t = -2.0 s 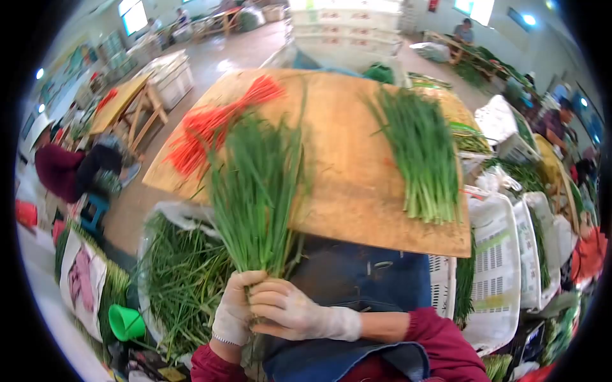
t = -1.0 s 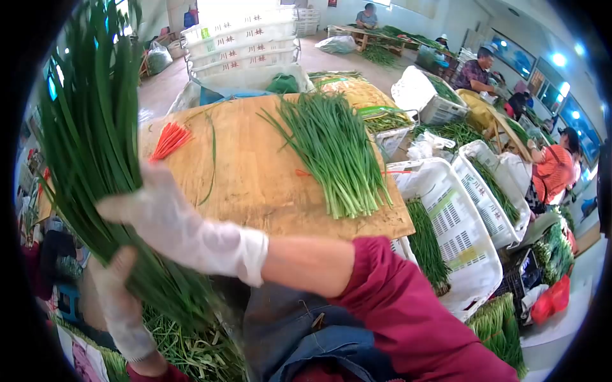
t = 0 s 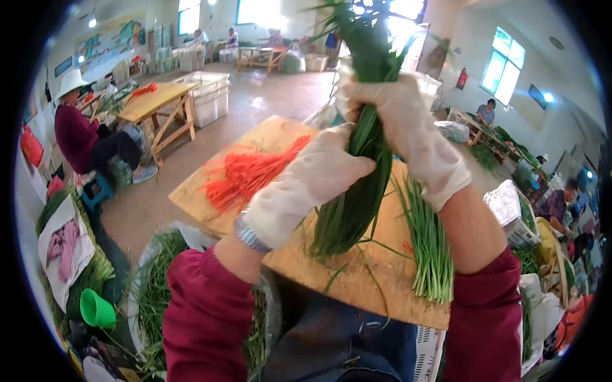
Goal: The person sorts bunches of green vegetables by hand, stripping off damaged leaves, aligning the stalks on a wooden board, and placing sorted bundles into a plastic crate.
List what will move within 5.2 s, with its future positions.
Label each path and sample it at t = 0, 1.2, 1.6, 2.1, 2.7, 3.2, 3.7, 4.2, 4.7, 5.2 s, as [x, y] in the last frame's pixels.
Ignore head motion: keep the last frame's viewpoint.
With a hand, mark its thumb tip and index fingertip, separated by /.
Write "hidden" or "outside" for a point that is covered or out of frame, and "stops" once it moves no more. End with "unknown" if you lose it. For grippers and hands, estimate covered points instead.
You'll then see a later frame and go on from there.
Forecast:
large bunch of green chives: [363, 143] [398, 164] [386, 175] [396, 182] [417, 185] [428, 196] [430, 207] [437, 221] [402, 246] [317, 217]
left hand: [368, 164]/[360, 146] [190, 300]/[178, 286] [282, 286]/[271, 266] [274, 299]/[279, 295] [291, 273]/[269, 239] [201, 311]/[198, 305] [291, 259]/[296, 250] [174, 323]/[177, 327] [149, 319]/[136, 308] [258, 291]/[243, 263]
right hand: [350, 87]/[355, 101] [376, 78]/[381, 90] [381, 92]/[384, 105] [411, 99]/[413, 108] [450, 99]/[441, 111] [480, 108]/[468, 98] [481, 117]/[470, 109] [496, 123]/[485, 120] [471, 138]/[444, 128] [345, 133]/[349, 146]

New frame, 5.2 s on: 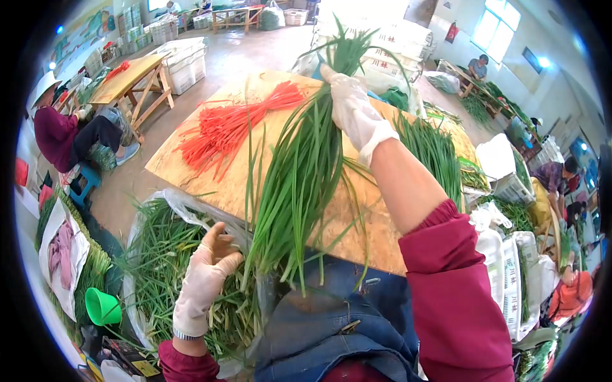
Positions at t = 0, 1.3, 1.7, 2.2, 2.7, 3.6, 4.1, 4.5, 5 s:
large bunch of green chives: [304, 167] [309, 174] [311, 172] [308, 168] [283, 188] stops
small bunch of green chives: hidden hidden hidden hidden hidden [381, 238] [344, 238] [349, 233] [326, 239]
left hand: [239, 256]/[222, 225] [343, 111]/[344, 101] [337, 145]/[328, 137] [342, 226]/[330, 220] [182, 291]/[181, 273] [365, 265]/[361, 272] [167, 313]/[152, 308] [287, 264]/[287, 253] [266, 323]/[266, 322]
right hand: [325, 65]/[331, 80] [437, 69]/[430, 53] [378, 150]/[372, 158] [377, 169]/[372, 161] [444, 218]/[431, 226] [371, 274]/[363, 273] [330, 258]/[323, 258] [330, 255]/[325, 256] [315, 251]/[310, 253]

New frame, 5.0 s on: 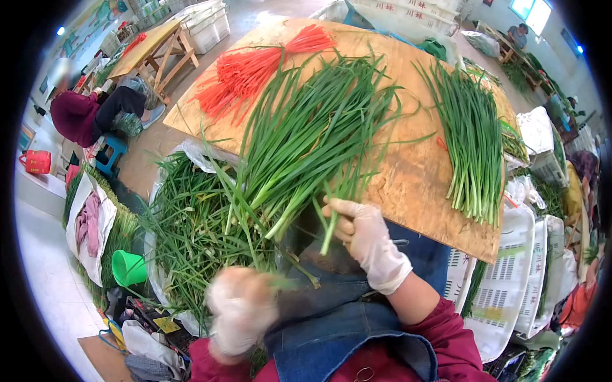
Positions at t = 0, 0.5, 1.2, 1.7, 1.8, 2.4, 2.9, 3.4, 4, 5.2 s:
small bunch of green chives: [349, 186] [348, 188] [349, 184] [344, 189] [349, 190] [343, 182] [352, 183] [360, 180] [348, 182] [351, 177]
left hand: [270, 282]/[268, 281] [328, 226]/[333, 231] [235, 252]/[234, 250] [310, 234]/[310, 229] [300, 241]/[300, 233] [273, 238]/[263, 222] [293, 224]/[300, 225] [172, 190]/[178, 187] [306, 224]/[307, 228] [297, 208]/[301, 216]
right hand: [335, 200]/[330, 202] [334, 202]/[328, 204] [332, 197]/[325, 200] [321, 223]/[324, 213] [325, 219]/[327, 209] [320, 206]/[321, 208] [342, 203]/[332, 208] [352, 206]/[342, 206] [324, 207]/[327, 211] [328, 201]/[332, 201]

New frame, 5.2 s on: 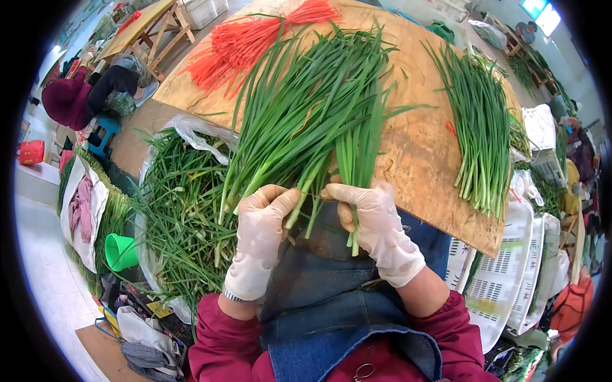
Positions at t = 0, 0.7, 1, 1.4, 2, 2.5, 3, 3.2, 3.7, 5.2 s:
large bunch of green chives: [301, 113] [301, 113] [301, 113] [301, 113] [301, 113] [301, 113] [280, 86] [285, 100] [274, 128] [274, 128]
small bunch of green chives: [359, 158] [360, 161] [365, 162] [353, 165] [375, 116] [355, 142] [398, 102] [361, 133] [371, 123] [347, 147]
left hand: [297, 190]/[300, 199] [239, 261]/[237, 250] [319, 211]/[321, 212] [348, 239]/[346, 233] [288, 216]/[284, 208] [282, 246]/[273, 220] [249, 136]/[256, 140] [263, 173]/[268, 174] [288, 207]/[289, 189] [310, 224]/[314, 193]
right hand: [332, 183]/[336, 183] [347, 181]/[349, 185] [356, 187]/[357, 190] [332, 198]/[334, 194] [363, 143]/[349, 144] [344, 163]/[333, 174] [393, 129]/[379, 131] [344, 176]/[340, 180] [347, 165]/[345, 171] [321, 183]/[324, 187]

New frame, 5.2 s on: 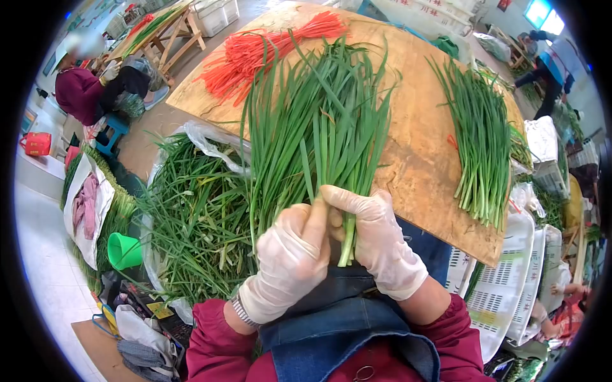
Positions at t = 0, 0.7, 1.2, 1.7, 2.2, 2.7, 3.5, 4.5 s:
small bunch of green chives: [354, 158] [371, 165] [383, 157] [395, 154] [372, 161] [376, 156] [391, 155] [377, 159]
left hand: [317, 228]/[323, 199] [301, 226]/[304, 227] [186, 237]/[180, 232] [323, 212]/[323, 215] [342, 235]/[338, 242] [236, 222]/[226, 216] [279, 220]/[277, 214] [326, 227]/[332, 232]
right hand: [329, 190]/[332, 194] [344, 200]/[345, 202] [364, 190]/[361, 191] [366, 190]/[366, 195] [350, 200]/[346, 200] [361, 199]/[356, 197] [371, 201]/[360, 194] [355, 209]/[355, 217]

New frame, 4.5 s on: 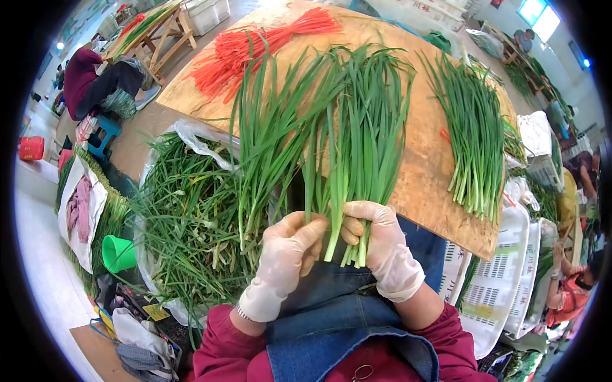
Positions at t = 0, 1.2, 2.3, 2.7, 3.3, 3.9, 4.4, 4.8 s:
small bunch of green chives: [368, 153] [388, 156] [365, 163] [367, 163] [364, 165] [384, 161] [430, 135] [420, 133]
left hand: [318, 222]/[324, 227] [313, 147]/[309, 152] [335, 243]/[338, 248] [332, 232]/[334, 221] [229, 249]/[218, 236] [301, 182]/[305, 186] [169, 252]/[152, 245] [261, 214]/[253, 211]
right hand: [348, 204]/[347, 212] [379, 215]/[369, 205] [345, 220]/[343, 220] [350, 222]/[348, 220] [358, 220]/[343, 211] [394, 225]/[361, 203] [434, 174]/[412, 161] [423, 171]/[414, 179]

